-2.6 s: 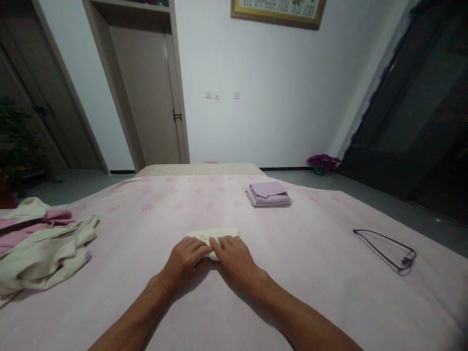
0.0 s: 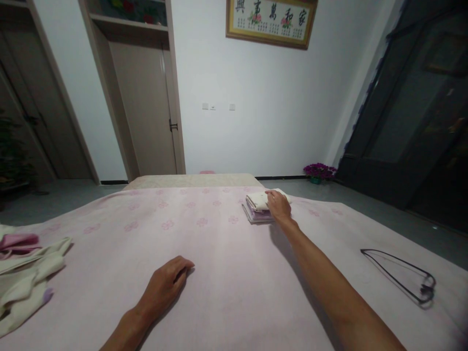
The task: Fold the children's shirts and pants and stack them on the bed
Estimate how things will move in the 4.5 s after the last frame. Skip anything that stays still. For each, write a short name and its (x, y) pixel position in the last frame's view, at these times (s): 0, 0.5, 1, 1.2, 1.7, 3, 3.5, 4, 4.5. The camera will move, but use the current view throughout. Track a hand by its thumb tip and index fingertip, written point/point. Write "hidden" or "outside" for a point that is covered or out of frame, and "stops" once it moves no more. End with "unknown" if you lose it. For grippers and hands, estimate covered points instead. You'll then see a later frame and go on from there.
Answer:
cream long-sleeved shirt with purple collar: (24, 283) (24, 283) (24, 283) (24, 283) (24, 283) (174, 277) (171, 286) (196, 296) (203, 302)
left hand: (188, 270)/(194, 272) (186, 271)/(193, 274) (184, 269)/(192, 271) (177, 266)/(185, 260) (62, 254)/(67, 240) (136, 274)/(141, 263) (136, 278)/(130, 264) (141, 283)/(142, 264) (148, 289)/(151, 286)
right hand: (268, 197)/(265, 194) (262, 203)/(265, 199) (245, 230)/(243, 222) (232, 259)/(233, 245) (232, 261)/(230, 248) (235, 256)/(231, 251) (209, 289)/(202, 273) (268, 299)/(267, 297) (215, 266)/(210, 252)

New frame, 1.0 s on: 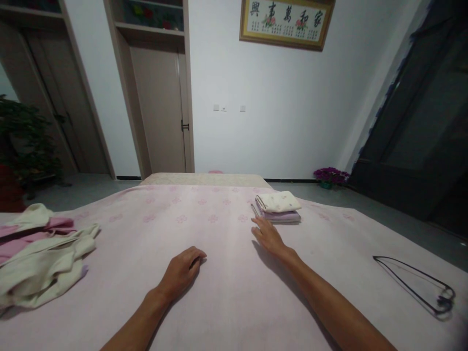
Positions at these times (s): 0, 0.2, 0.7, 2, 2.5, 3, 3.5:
cream long-sleeved shirt with purple collar: (47, 265) (47, 265) (47, 265) (188, 265) (186, 273) (210, 283) (215, 291)
left hand: (199, 259)/(206, 261) (193, 255)/(200, 251) (98, 236)/(101, 225) (158, 259)/(162, 250) (157, 263)/(151, 250) (163, 267)/(164, 250) (169, 272)/(170, 271)
right hand: (255, 228)/(253, 220) (242, 255)/(243, 242) (243, 256)/(240, 244) (246, 251)/(242, 247) (222, 278)/(216, 263) (281, 288)/(279, 287) (227, 259)/(222, 246)

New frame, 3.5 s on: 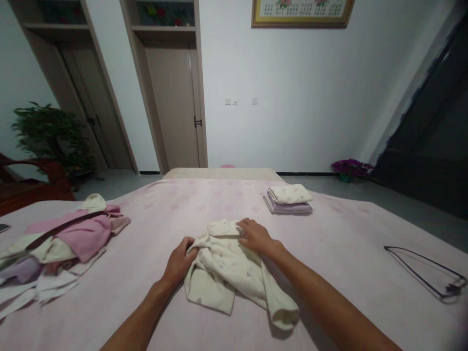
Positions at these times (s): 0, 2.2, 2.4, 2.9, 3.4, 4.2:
cream long-sleeved shirt with purple collar: (232, 267) (225, 256) (232, 269) (232, 264) stops
left hand: (196, 248)/(197, 247) (152, 193)/(150, 196) (197, 207)/(191, 214) (206, 218)/(207, 212) (222, 233)/(220, 223) (222, 233)/(221, 223)
right hand: (243, 241)/(238, 230) (297, 192)/(294, 195) (271, 208)/(274, 213) (270, 218)/(271, 214) (308, 216)/(313, 208) (306, 225)/(311, 221)

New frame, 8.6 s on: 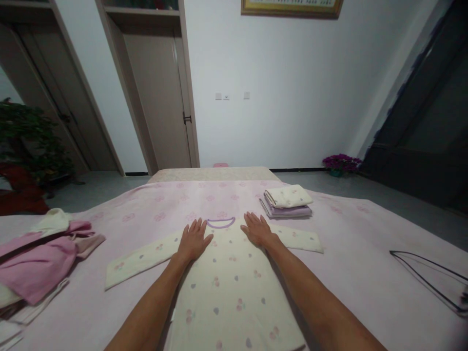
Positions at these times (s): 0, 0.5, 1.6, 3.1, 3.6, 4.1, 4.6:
left hand: (211, 235)/(206, 221) (207, 237)/(205, 228) (221, 319)/(221, 284) (153, 254)/(145, 244) (129, 257)/(135, 247) (153, 259)/(146, 246) (164, 253)/(161, 241)
right hand: (242, 225)/(246, 215) (245, 239)/(249, 225) (240, 310)/(238, 276) (223, 264)/(222, 247) unknown

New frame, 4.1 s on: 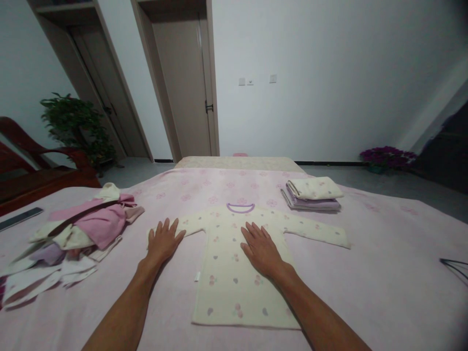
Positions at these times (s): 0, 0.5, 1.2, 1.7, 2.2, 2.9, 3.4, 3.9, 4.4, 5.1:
cream long-sleeved shirt with purple collar: (240, 258) (240, 258) (240, 258) (240, 258) (240, 258) (240, 258) (245, 260) (250, 254) (245, 261) (260, 263)
left hand: (182, 232)/(176, 220) (191, 228)/(188, 218) (228, 222)/(224, 211) (228, 223)/(224, 211) (228, 223)/(224, 211) (163, 235)/(164, 223) (155, 229)/(151, 230) (217, 243)/(218, 231) (198, 288)/(194, 290) (239, 283)/(240, 286)
right hand: (243, 244)/(242, 229) (244, 244)/(242, 229) (249, 233)/(249, 222) (261, 214)/(263, 206) (319, 229)/(324, 220) (325, 230)/(330, 222) (269, 233)/(262, 230) (212, 238)/(213, 237) (240, 211)/(242, 211) (262, 196)/(262, 196)

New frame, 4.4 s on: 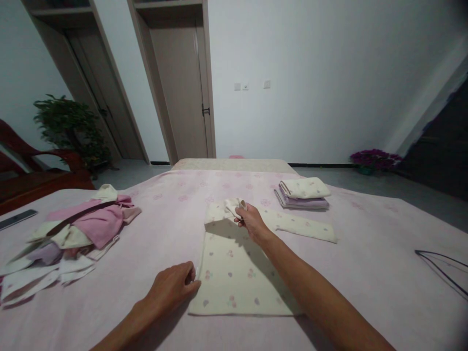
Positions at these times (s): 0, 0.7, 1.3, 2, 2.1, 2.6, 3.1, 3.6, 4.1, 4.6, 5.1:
cream long-sleeved shirt with purple collar: (238, 255) (253, 256) (252, 268) (255, 242) (255, 242) (253, 244) (253, 244) (256, 250) (256, 250) (256, 256) (266, 255)
left hand: (194, 282)/(191, 284) (233, 275)/(234, 278) (220, 240)/(225, 233) unknown
right hand: (234, 209)/(236, 209) (255, 194)/(254, 195) (239, 241)/(230, 238) (232, 271)/(230, 268) (232, 271)/(230, 270) (229, 298)/(228, 282) (231, 300)/(222, 280) (232, 306)/(225, 285) (300, 230)/(293, 223) (327, 227)/(327, 222) (275, 212)/(273, 213)

